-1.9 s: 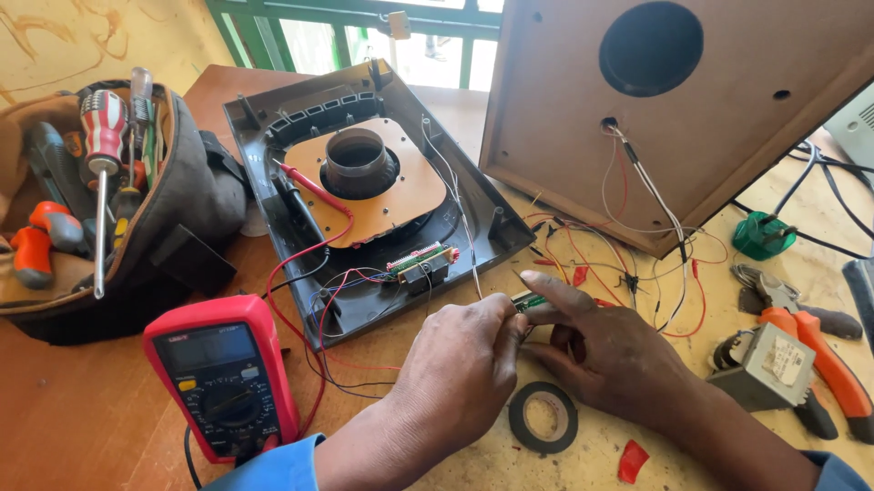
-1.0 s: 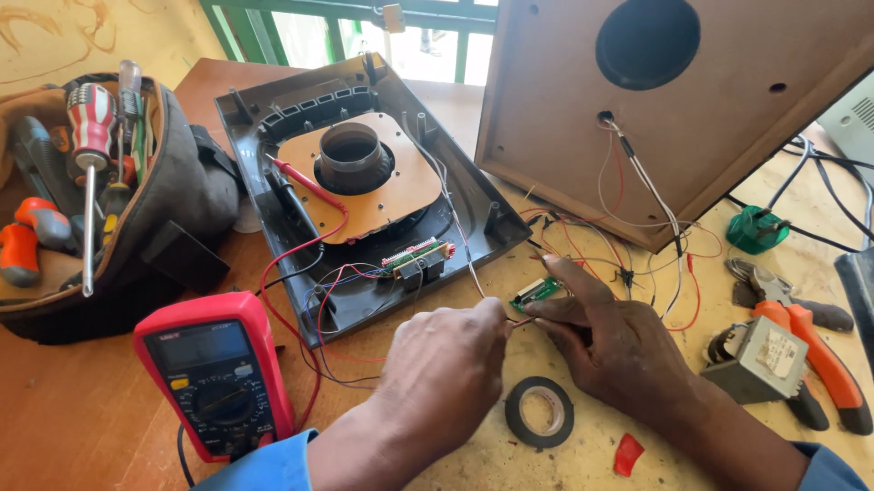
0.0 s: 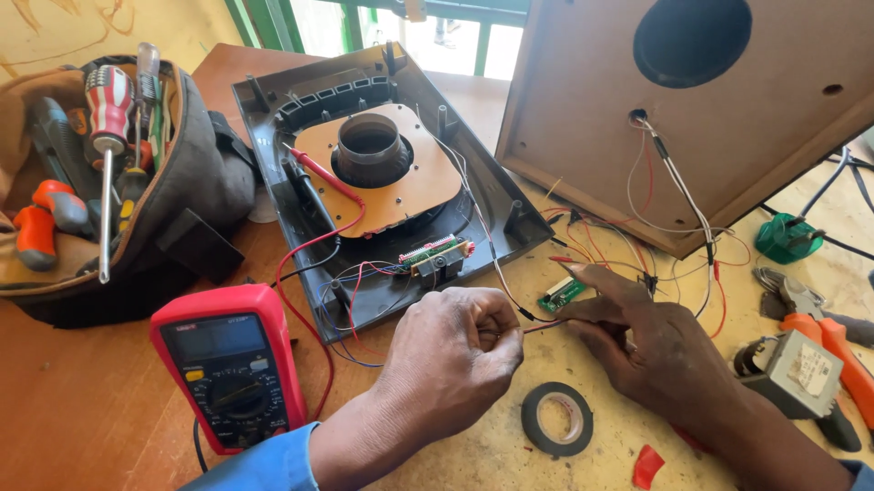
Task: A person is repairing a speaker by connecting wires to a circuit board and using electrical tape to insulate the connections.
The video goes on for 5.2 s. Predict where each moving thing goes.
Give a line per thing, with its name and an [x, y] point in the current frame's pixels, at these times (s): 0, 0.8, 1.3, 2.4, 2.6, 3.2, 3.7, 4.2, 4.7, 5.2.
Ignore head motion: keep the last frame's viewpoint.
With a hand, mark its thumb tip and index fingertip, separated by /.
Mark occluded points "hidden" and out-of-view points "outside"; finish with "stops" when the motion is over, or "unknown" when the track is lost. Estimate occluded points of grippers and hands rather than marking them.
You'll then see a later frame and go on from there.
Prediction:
small green circuit board: [563, 293] hidden hidden [560, 285] [556, 288] hidden hidden hidden hidden [533, 320]
bundle of thin red, blue and black wires: [541, 326] [521, 326] [518, 318] [514, 307] [513, 307] [506, 320] [531, 318] [530, 326] [543, 326] [533, 319]
small piece of black tape: hidden [529, 329] [522, 321] [518, 306] [518, 305] [517, 317] [528, 323] [538, 327] hidden hidden
left hand: [511, 340]/[497, 359] [503, 326]/[501, 337] [505, 323]/[505, 334] [511, 307]/[499, 329] [511, 308]/[499, 331] [513, 328]/[495, 335] [519, 321]/[513, 327] [518, 322]/[514, 331] [545, 317]/[520, 324] [519, 314]/[509, 338]
right hand: [576, 330]/[583, 269] [538, 327]/[551, 336] [527, 321]/[537, 331] [533, 325]/[537, 311] [528, 322]/[526, 313] [528, 321]/[524, 314] [536, 326]/[543, 326] [552, 318]/[551, 338] [548, 314]/[537, 335] [539, 344]/[538, 305]

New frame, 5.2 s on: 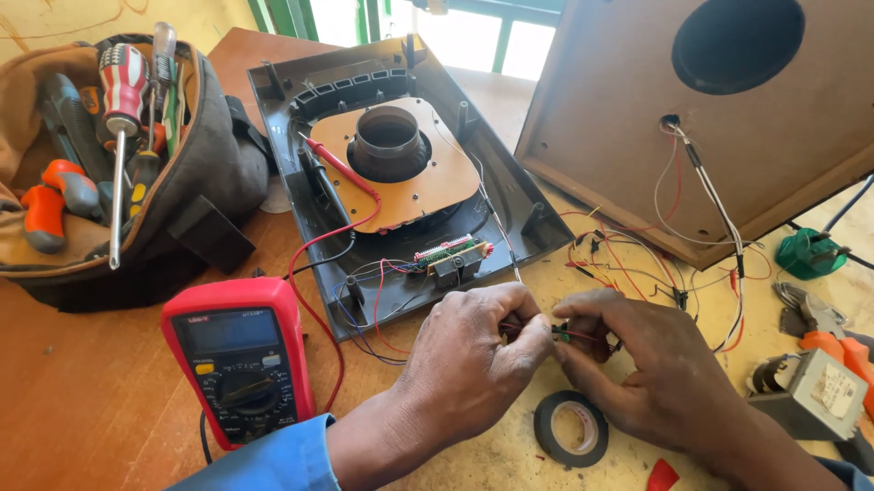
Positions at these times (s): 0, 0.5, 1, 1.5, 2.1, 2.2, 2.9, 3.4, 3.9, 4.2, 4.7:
small green circuit board: [561, 331] [577, 334] [596, 336] [620, 340] [617, 338] [617, 338] [617, 338] [617, 338] [617, 338] [617, 338] [605, 323]
bundle of thin red, blue and black wires: [554, 329] [560, 328] [564, 336] [578, 325] [594, 331] [594, 329] [577, 309] [518, 237] [485, 226] [480, 225] [515, 238]
small piece of black tape: hidden hidden hidden hidden [626, 363] [626, 363] [582, 309] [554, 274] [516, 257] [511, 256] [546, 280]
left hand: [541, 323]/[529, 347] [558, 322]/[535, 347] [560, 333]/[538, 353] [566, 331]/[530, 340] [557, 314]/[561, 320] [565, 318]/[552, 320] [549, 311]/[534, 326] [485, 244]/[457, 260] [447, 219]/[416, 244] [439, 221]/[411, 242] [481, 239]/[453, 256]
right hand: [559, 354]/[559, 314] [565, 334]/[570, 325] [567, 341]/[567, 333] [603, 325]/[598, 326] [705, 266]/[646, 269] [682, 279]/[625, 280] [597, 339]/[577, 323] [659, 272]/[626, 265] [648, 290]/[603, 284] [630, 294]/[593, 286] [608, 293]/[595, 283]

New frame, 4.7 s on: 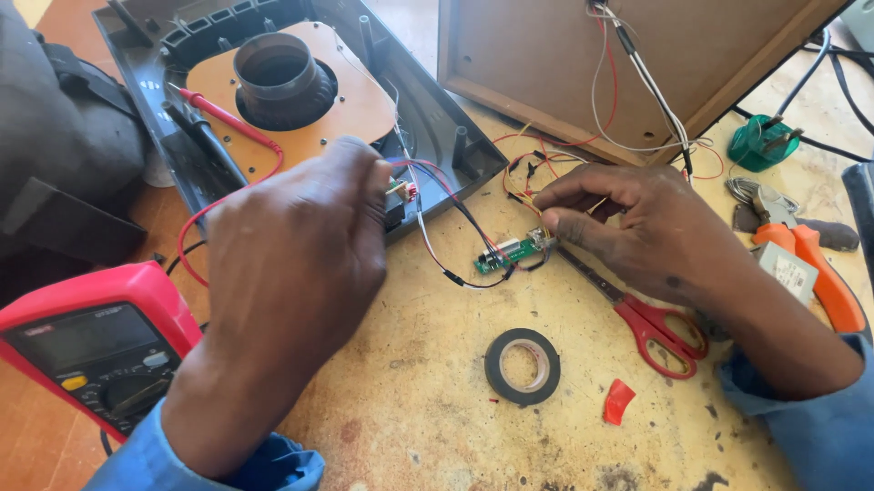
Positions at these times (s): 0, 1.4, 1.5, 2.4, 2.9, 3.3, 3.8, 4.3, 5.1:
roll of black electrical tape: [522, 366] [522, 366] [522, 366] [522, 366] [516, 363] [461, 341] [445, 325] [439, 316] [444, 296]
small green circuit board: [513, 251] [496, 234] [480, 245] [495, 237] stops
bundle of thin red, blue and black wires: [426, 168] [461, 242] [456, 240] [428, 252] [440, 255] [434, 267] [439, 270] [433, 261] [442, 248]
left hand: [384, 175]/[357, 201] [425, 250]/[416, 265] [417, 248]/[415, 266] [420, 252]/[431, 257] [416, 244]/[415, 249] [410, 254]/[409, 262] [419, 260]/[408, 267] [407, 254]/[402, 261] [409, 253]/[410, 259]
right hand: [548, 216]/[536, 207] [525, 240]/[538, 246] [513, 241]/[523, 244] [455, 255]/[459, 257] [495, 450]/[504, 375] [477, 384]/[452, 330] [471, 355]/[446, 306] [471, 351]/[446, 302] [464, 339]/[446, 301]

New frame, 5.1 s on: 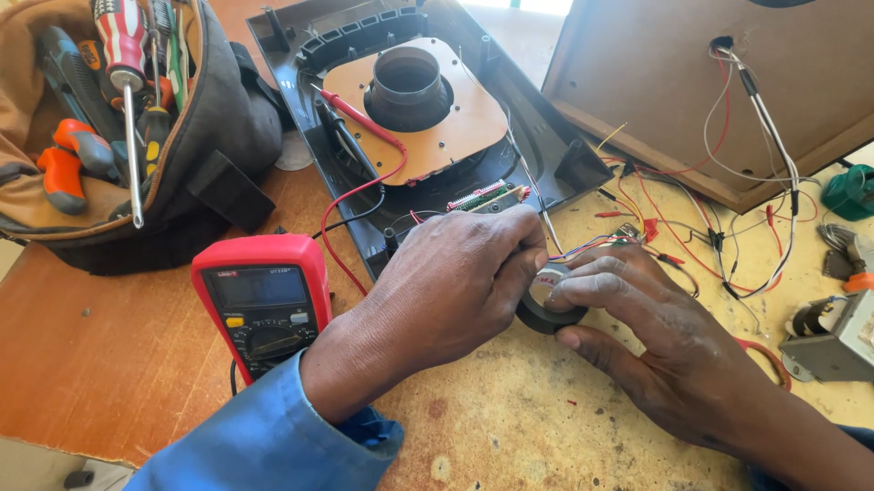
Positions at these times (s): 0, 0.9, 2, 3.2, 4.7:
roll of black electrical tape: [550, 297] [604, 291] [629, 270] [636, 277] [619, 301]
bundle of thin red, blue and black wires: [574, 252] [478, 243] stops
left hand: [533, 254]/[527, 260] [623, 346]/[602, 304] [575, 308]/[621, 301] [599, 305]/[618, 312] [643, 350]/[612, 314]
right hand: [567, 339]/[553, 302] [635, 328]/[627, 246] [626, 337]/[688, 209] [637, 357]/[708, 224] [683, 309]/[685, 248]

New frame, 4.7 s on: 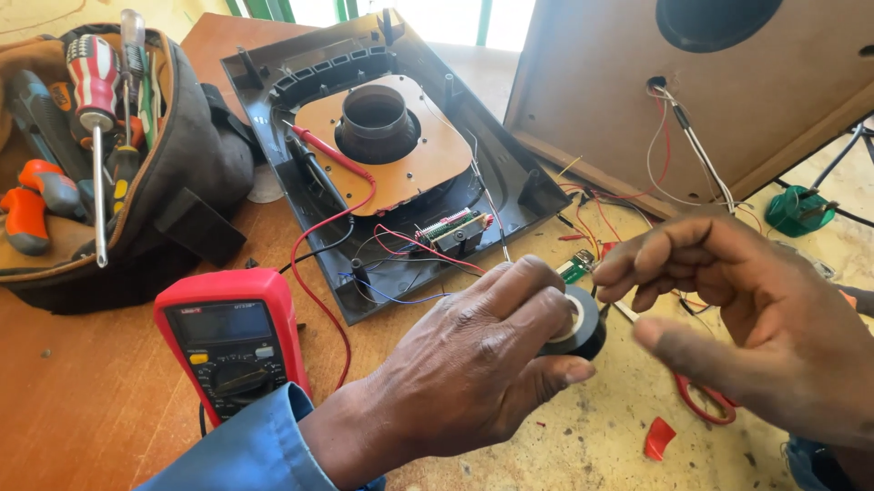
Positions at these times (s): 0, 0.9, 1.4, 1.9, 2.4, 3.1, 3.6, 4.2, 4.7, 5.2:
roll of black electrical tape: [572, 323] [552, 357] [526, 335] [549, 335] [557, 347] [560, 350] [560, 347] [552, 385] [546, 417] [546, 417]
red-handled scissors: [687, 375] [687, 375] [679, 355] [709, 381] [700, 394] [694, 392] [706, 376] [659, 318] [662, 329] [662, 329]
bundle of thin red, blue and black wires: [434, 276] [434, 276] [434, 276] [434, 276] [434, 276] [434, 276] [434, 276] [434, 276] [434, 276] [380, 328]
small piece of black tape: hidden hidden hidden hidden hidden hidden hidden hidden [608, 337] [599, 314]
left hand: [586, 371]/[566, 336] [585, 376]/[572, 337] [561, 331]/[575, 292] [580, 346]/[602, 314] [595, 370]/[609, 312] [601, 377]/[610, 308] [595, 367]/[607, 270] [612, 456]/[661, 374] [628, 465]/[620, 280] [559, 384]/[596, 245]
right hand: [635, 328]/[636, 271] [634, 322]/[641, 274] [694, 390]/[690, 338] [736, 415]/[718, 375] [751, 436]/[701, 383] [733, 421]/[689, 377] [744, 407]/[707, 370] [683, 333]/[681, 324] [628, 342]/[629, 324] [609, 328]/[630, 348]

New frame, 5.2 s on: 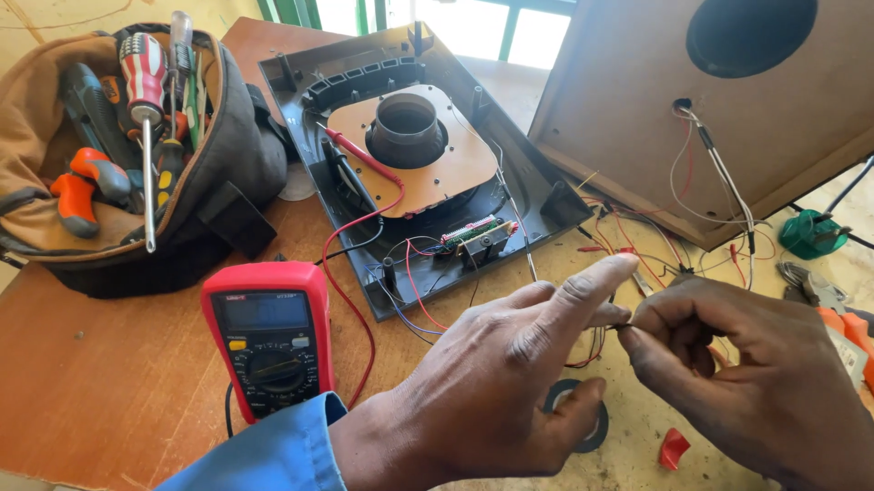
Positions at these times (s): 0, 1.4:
bundle of thin red, blue and black wires: [429, 325] [577, 328]
small piece of black tape: [621, 325] [613, 298]
left hand: [589, 389]/[630, 256] [558, 329]/[530, 335]
right hand: [631, 339]/[651, 359] [613, 342]/[624, 303]

